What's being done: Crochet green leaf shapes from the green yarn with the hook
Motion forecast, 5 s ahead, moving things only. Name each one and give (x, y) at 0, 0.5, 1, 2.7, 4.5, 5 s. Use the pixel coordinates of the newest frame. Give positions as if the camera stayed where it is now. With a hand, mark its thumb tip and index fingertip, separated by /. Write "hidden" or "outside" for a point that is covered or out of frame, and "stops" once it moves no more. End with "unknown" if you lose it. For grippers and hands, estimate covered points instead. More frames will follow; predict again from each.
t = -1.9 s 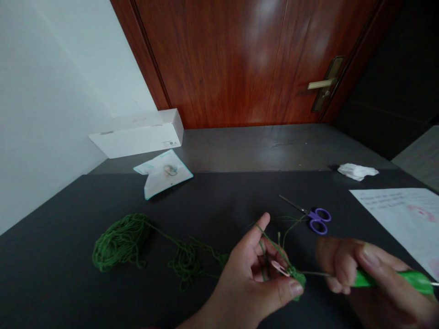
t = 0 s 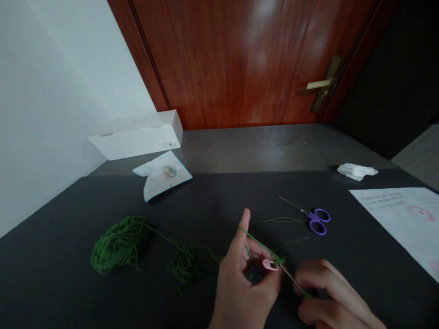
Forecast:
green-handled crochet hook: hidden (328, 308) (375, 328) (339, 293) (413, 298) (438, 317)
green crocheted leaf in progress: (278, 262) (285, 278) (290, 295) (284, 257) (310, 321) (316, 328)
pink stitch marker: (270, 265) (275, 256) (284, 267) (276, 252) (296, 293) (305, 309)
left hand: (274, 265)/(247, 211) (298, 280)/(274, 226) (302, 294)/(285, 233) (290, 261)/(257, 209) outside/(318, 268) outside/(331, 311)

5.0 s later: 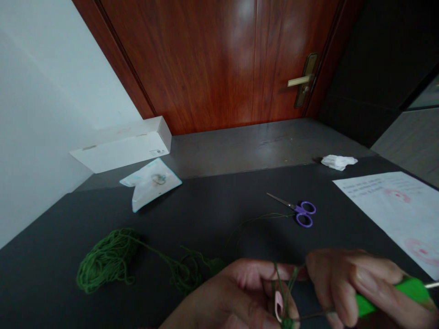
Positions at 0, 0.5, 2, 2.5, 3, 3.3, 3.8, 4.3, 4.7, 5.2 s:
green-handled crochet hook: (388, 298) (389, 302) (367, 280) (388, 300) (394, 312) (345, 265) hidden hidden hidden hidden
green crocheted leaf in progress: (287, 324) (280, 317) (278, 303) (277, 314) (275, 320) (274, 303) (258, 270) (151, 239) (169, 235) hidden
pink stitch marker: (279, 305) (271, 294) (267, 275) (272, 286) (271, 288) (262, 266) (232, 241) (110, 229) (155, 218) (137, 215)
left hand: outside/(303, 303) outside/(301, 270) (291, 312)/(274, 231) outside/(298, 265) outside/(304, 273) (281, 295)/(280, 241) (271, 279)/(240, 182) unknown
right hand: (355, 282)/outside (342, 271)/(335, 328) (330, 249)/(322, 295) (342, 266)/(334, 321) (355, 284)/outside (317, 238)/(312, 279) (346, 267)/(309, 285) unknown

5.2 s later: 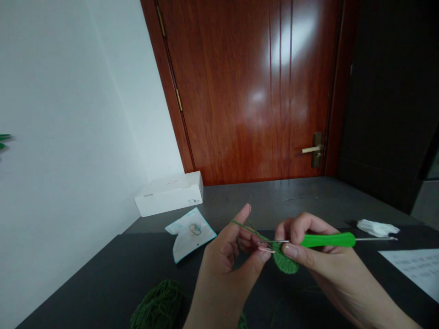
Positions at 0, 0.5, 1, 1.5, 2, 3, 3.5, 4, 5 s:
green-handled crochet hook: (327, 240) (323, 239) (329, 242) (326, 244) (342, 254) (345, 244) (361, 248) (380, 252) (336, 235)
green crocheted leaf in progress: (285, 260) (284, 261) (287, 261) (283, 260) (299, 285) (287, 265) (281, 265) (285, 268) (288, 270)
pink stitch marker: (266, 249) (267, 247) (269, 248) (265, 247) (274, 266) (264, 253) (268, 252) stops
left hand: (272, 247)/(252, 206) (269, 245)/(250, 206) (272, 249)/(252, 206) (279, 254)/(253, 207) (294, 282)/(262, 216) (280, 261)/(248, 206) (279, 260)/(251, 206) (282, 263)/(244, 202) (285, 264)/(240, 204)
right hand: (283, 246)/(295, 249) (282, 246)/(294, 248) (283, 245)/(300, 250) (279, 246)/(294, 252) (303, 246)/(300, 271) (305, 228)/(304, 248) unknown

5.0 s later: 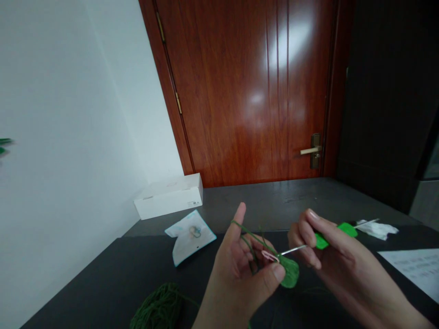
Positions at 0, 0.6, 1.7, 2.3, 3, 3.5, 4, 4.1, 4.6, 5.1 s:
green-handled crochet hook: (335, 236) (347, 254) (346, 316) (326, 307) (333, 309) (333, 311) (339, 316) (339, 314) (345, 328) (346, 328)
green crocheted leaf in progress: (289, 271) (298, 279) (301, 317) (303, 327) (302, 322) (299, 320) (299, 315) (298, 315) (293, 314) (293, 312)
pink stitch marker: (270, 256) (274, 261) (287, 299) (288, 317) (286, 311) (284, 307) (284, 296) (284, 296) (283, 295) (283, 292)
left hand: (286, 266)/(241, 207) (254, 232)/(250, 208) (289, 311)/(269, 267) (293, 315)/(272, 269) (291, 310)/(270, 267) (288, 303)/(268, 265) (298, 318)/(273, 276) (297, 317)/(272, 275) (303, 323)/(276, 279) (296, 318)/(265, 269)
right hand: (306, 213)/(312, 250) (298, 268)/(322, 269) (303, 311)/(327, 323) (304, 300)/(306, 309) (307, 289)/(301, 308) (299, 308)/(306, 312) (298, 303)/(308, 308) (299, 301)/(308, 306) (298, 314)/(309, 317) (298, 308)/(311, 315)

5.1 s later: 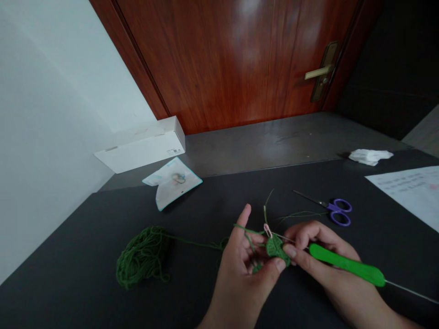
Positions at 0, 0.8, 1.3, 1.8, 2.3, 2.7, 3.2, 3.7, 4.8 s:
green-handled crochet hook: (345, 265) (339, 266) (342, 273) (350, 290) (350, 291) (339, 263) (340, 271) (334, 262) (360, 290)
green crocheted leaf in progress: (277, 249) (277, 256) (282, 259) (284, 261) (284, 265) (286, 269) (286, 275) (291, 273) (287, 265)
pink stitch marker: (268, 230) (270, 238) (268, 240) (273, 243) (276, 245) (277, 247) (276, 251) (276, 250) (280, 255)
left hand: (282, 256)/(248, 209) (277, 251)/(250, 209) (285, 257)/(248, 208) (273, 242)/(252, 208) (277, 244)/(257, 211) (273, 247)/(261, 214) (265, 255)/(248, 208) (266, 261)/(272, 241) (274, 256)/(254, 214)
right hand: (285, 246)/(300, 252) (282, 251)/(296, 255) (286, 252)/(289, 257) (287, 255)/(297, 267) (284, 255)/(289, 259) (281, 251)/(280, 254) (280, 253)/(277, 260) (278, 249)/(277, 257) (287, 254)/(290, 260)

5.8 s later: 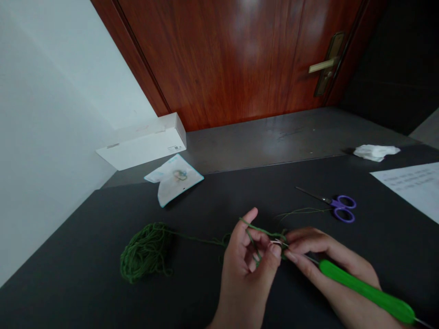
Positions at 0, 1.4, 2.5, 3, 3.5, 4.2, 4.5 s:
green-handled crochet hook: (364, 290) (351, 260) (357, 259) (360, 258) (367, 272) (369, 304) (337, 308)
green crocheted leaf in progress: (284, 249) (289, 256) (285, 255) (286, 258) (285, 258) (283, 256) (278, 252)
pink stitch marker: (276, 243) (280, 271) stops
left hand: (275, 242)/(255, 212) (286, 273)/(271, 230) (279, 249)/(245, 206) (280, 250)/(248, 207) (278, 249)/(251, 207) (278, 246)/(244, 203) (277, 247)/(230, 204)
right hand: (290, 256)/(292, 262) (286, 244)/(295, 249) (320, 229)/(309, 254) (319, 232)/(315, 262) (321, 244)/(315, 272) (308, 269)/(305, 285) (294, 286)/(291, 285)

